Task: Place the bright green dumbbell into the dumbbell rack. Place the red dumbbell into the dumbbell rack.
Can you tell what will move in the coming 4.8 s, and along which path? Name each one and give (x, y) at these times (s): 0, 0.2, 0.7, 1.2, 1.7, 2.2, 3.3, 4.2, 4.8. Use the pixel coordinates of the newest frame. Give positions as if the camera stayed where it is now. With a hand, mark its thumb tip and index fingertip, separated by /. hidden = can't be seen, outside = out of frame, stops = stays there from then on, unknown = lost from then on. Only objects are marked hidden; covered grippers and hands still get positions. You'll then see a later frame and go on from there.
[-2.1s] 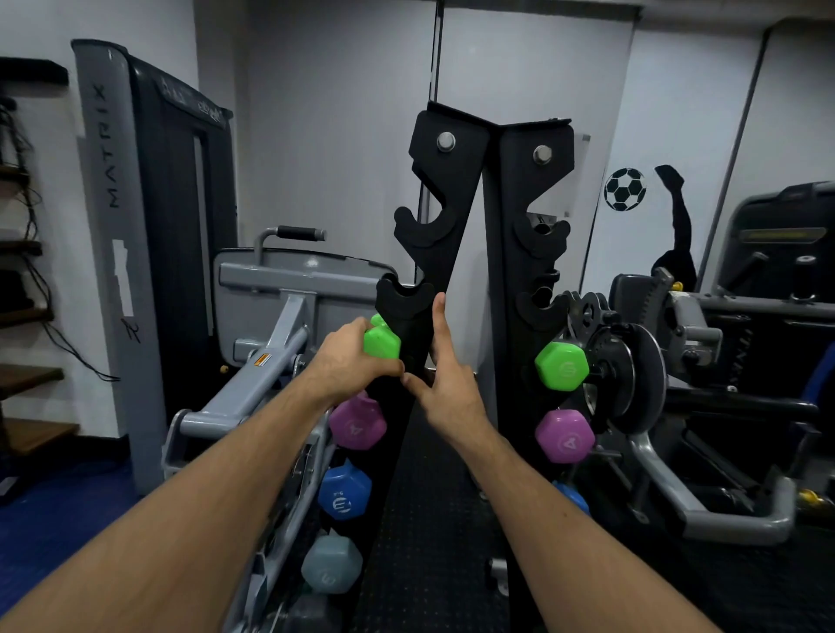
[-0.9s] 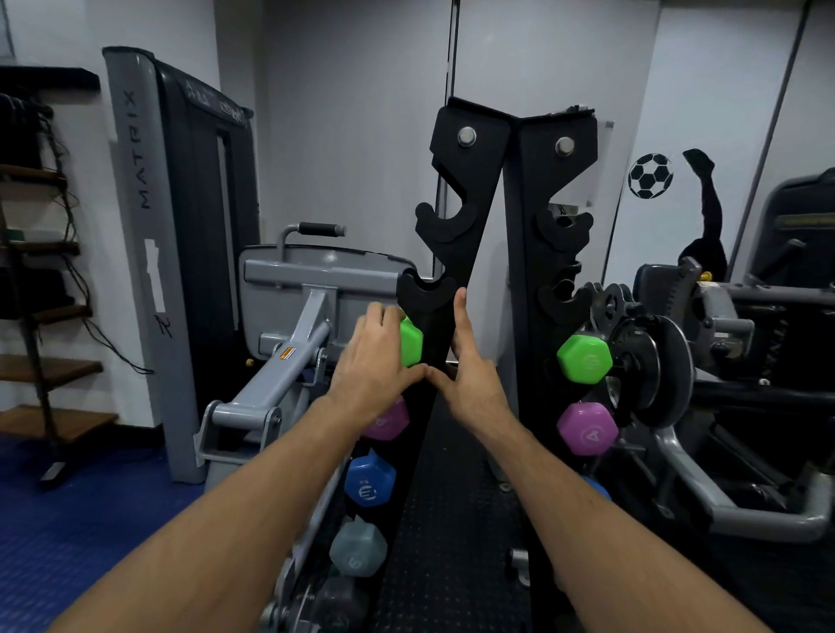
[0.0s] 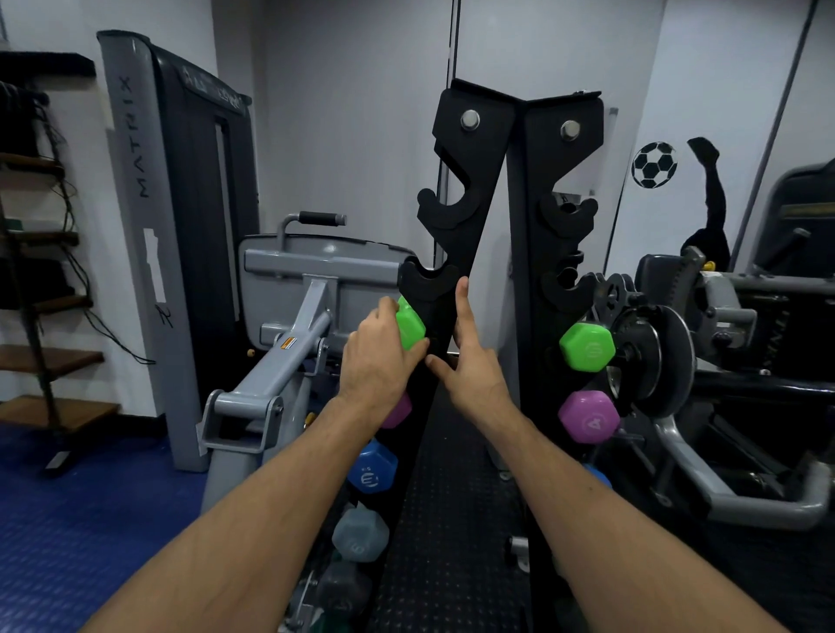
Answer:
red dumbbell: hidden hidden outside outside outside outside outside (551, 523) (648, 349)
left hand: (428, 338)/(399, 312) (427, 343)/(398, 305) (384, 428)/(356, 393) outside/(363, 631) outside outside outside (514, 495)/(521, 483) (539, 338)/(519, 273)
right hand: (428, 355)/(471, 278) (428, 357)/(470, 278) (441, 483)/(482, 400) outside outside outside outside (591, 584)/(585, 539) (639, 408)/(665, 369)

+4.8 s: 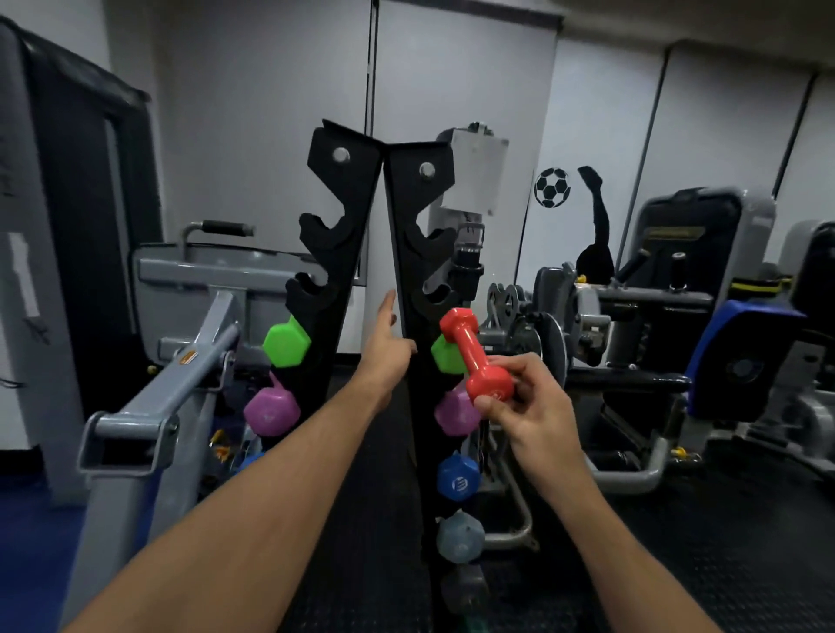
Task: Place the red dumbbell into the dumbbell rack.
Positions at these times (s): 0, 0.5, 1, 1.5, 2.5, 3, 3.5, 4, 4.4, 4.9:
red dumbbell: (474, 355) (486, 287) (454, 281) (445, 288) stops
left hand: (410, 347)/(394, 291) (420, 334)/(397, 272) (417, 334)/(394, 277) (417, 334)/(394, 279) (419, 335)/(390, 292) (372, 459)/(371, 448) outside outside outside outside
right hand: (469, 402)/(487, 370) (472, 306)/(492, 291) (438, 292)/(458, 277) (432, 295)/(445, 280) (432, 302)/(461, 263) (410, 471)/(430, 427) outside outside outside outside

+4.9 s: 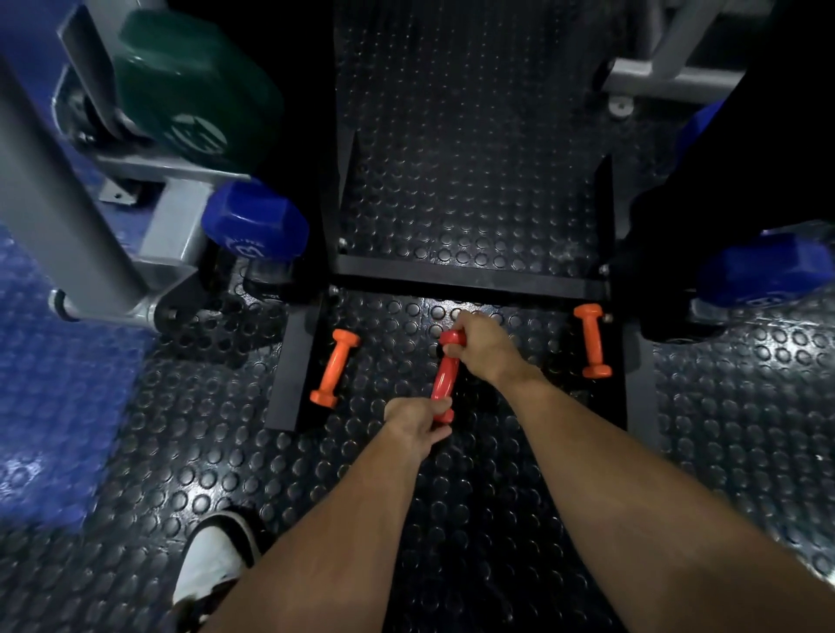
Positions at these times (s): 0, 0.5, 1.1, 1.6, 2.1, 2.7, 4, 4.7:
red dumbbell: (446, 376) (464, 347) hidden hidden hidden hidden hidden hidden
left hand: (453, 408)/(447, 407) (432, 361)/(421, 348) (556, 118)/outside unknown
right hand: (447, 349)/(453, 336) (479, 322)/(495, 318) outside unknown

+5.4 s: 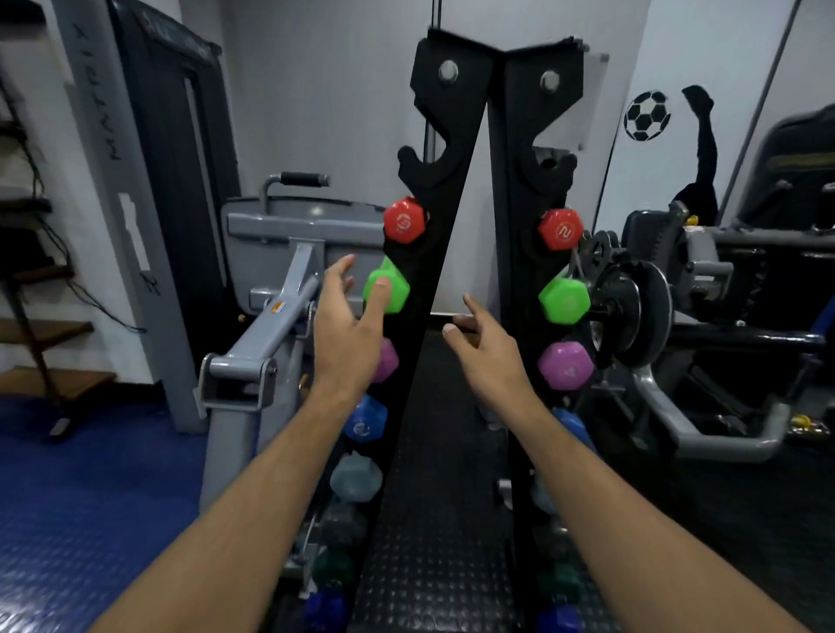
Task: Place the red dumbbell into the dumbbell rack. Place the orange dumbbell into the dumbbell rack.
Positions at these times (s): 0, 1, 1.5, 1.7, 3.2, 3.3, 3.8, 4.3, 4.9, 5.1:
orange dumbbell: outside outside outside outside (404, 575) (406, 548) (408, 404) (369, 146) (410, 98) (424, 109)
left hand: (382, 278)/(356, 256) outside outside outside (387, 592)/(386, 579) (392, 576)/(387, 548) (404, 430)/(384, 407) (393, 174)/(371, 162) (434, 118)/(414, 104) (447, 127)/(431, 113)
right hand: (447, 327)/(466, 295) outside outside outside (428, 567)/(427, 551) (432, 536)/(431, 519) (448, 376)/(447, 377) (447, 201)/(457, 197) (437, 235)/(458, 196) (443, 240)/(458, 198)

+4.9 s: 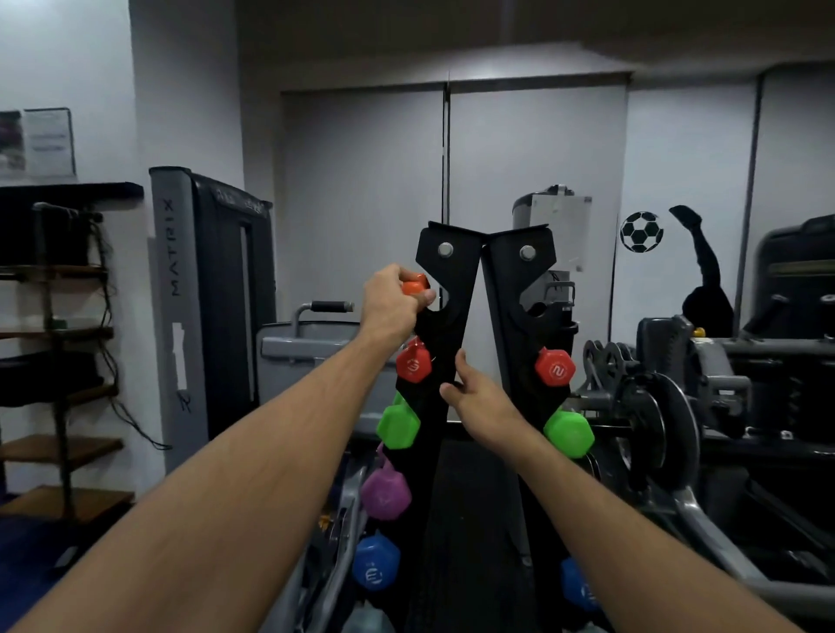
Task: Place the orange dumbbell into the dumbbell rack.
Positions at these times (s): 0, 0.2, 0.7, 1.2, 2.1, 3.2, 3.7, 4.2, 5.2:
orange dumbbell: (414, 286) (424, 290) (426, 296) (430, 298) stops
left hand: (435, 292)/(419, 281) (446, 296)/(433, 286) (446, 299)/(431, 288) (454, 315)/(435, 295) (444, 321)/(429, 289) (442, 337)/(404, 306) (400, 573)/(386, 531) outside outside
right hand: (442, 382)/(460, 345) (447, 387)/(460, 347) (450, 393)/(459, 347) (450, 393)/(458, 347) (452, 401)/(461, 351) (451, 419)/(474, 363) outside/(526, 585) outside outside

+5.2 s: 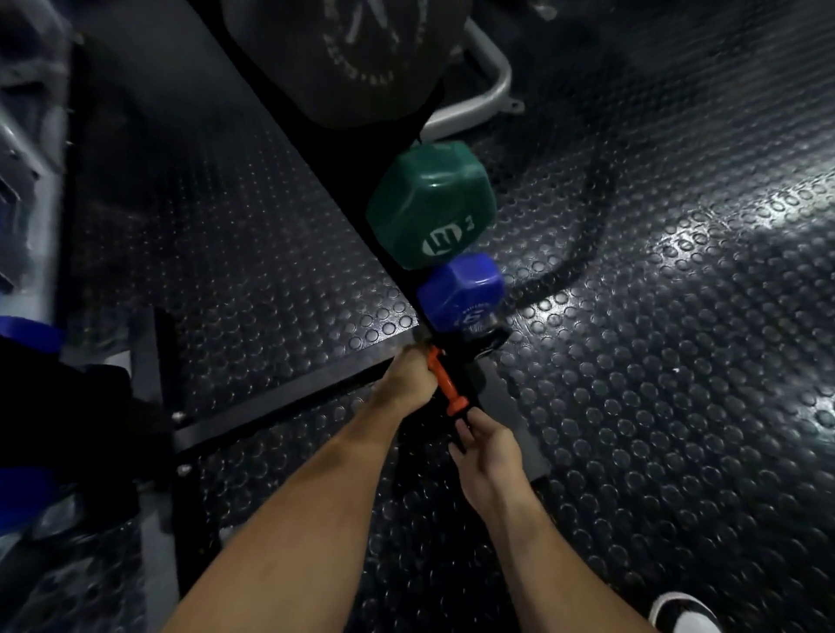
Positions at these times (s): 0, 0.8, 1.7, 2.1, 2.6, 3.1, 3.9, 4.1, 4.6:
orange dumbbell: (445, 381) (393, 452) hidden hidden hidden hidden hidden hidden hidden
left hand: (424, 374)/(445, 364) (370, 445)/(371, 449) outside unknown
right hand: (463, 422)/(461, 415) (425, 459)/(423, 433) (126, 244)/(100, 87) unknown

